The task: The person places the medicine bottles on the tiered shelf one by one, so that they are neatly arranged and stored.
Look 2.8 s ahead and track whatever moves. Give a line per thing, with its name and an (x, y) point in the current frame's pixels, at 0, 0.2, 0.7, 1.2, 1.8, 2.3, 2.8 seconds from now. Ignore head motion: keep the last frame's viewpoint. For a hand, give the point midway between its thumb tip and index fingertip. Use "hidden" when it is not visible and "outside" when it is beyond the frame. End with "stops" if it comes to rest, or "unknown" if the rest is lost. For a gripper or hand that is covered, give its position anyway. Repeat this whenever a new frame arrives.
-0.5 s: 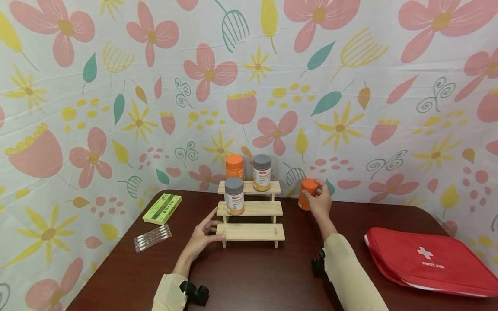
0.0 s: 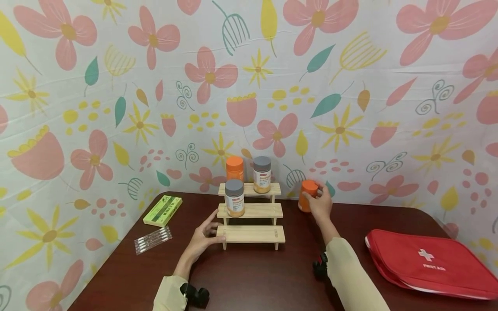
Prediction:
orange medicine bottle: (307, 196) (306, 194) (302, 197) (291, 195) (266, 196) stops
right hand: (319, 186) (318, 185) (313, 186) (303, 185) (278, 185) stops

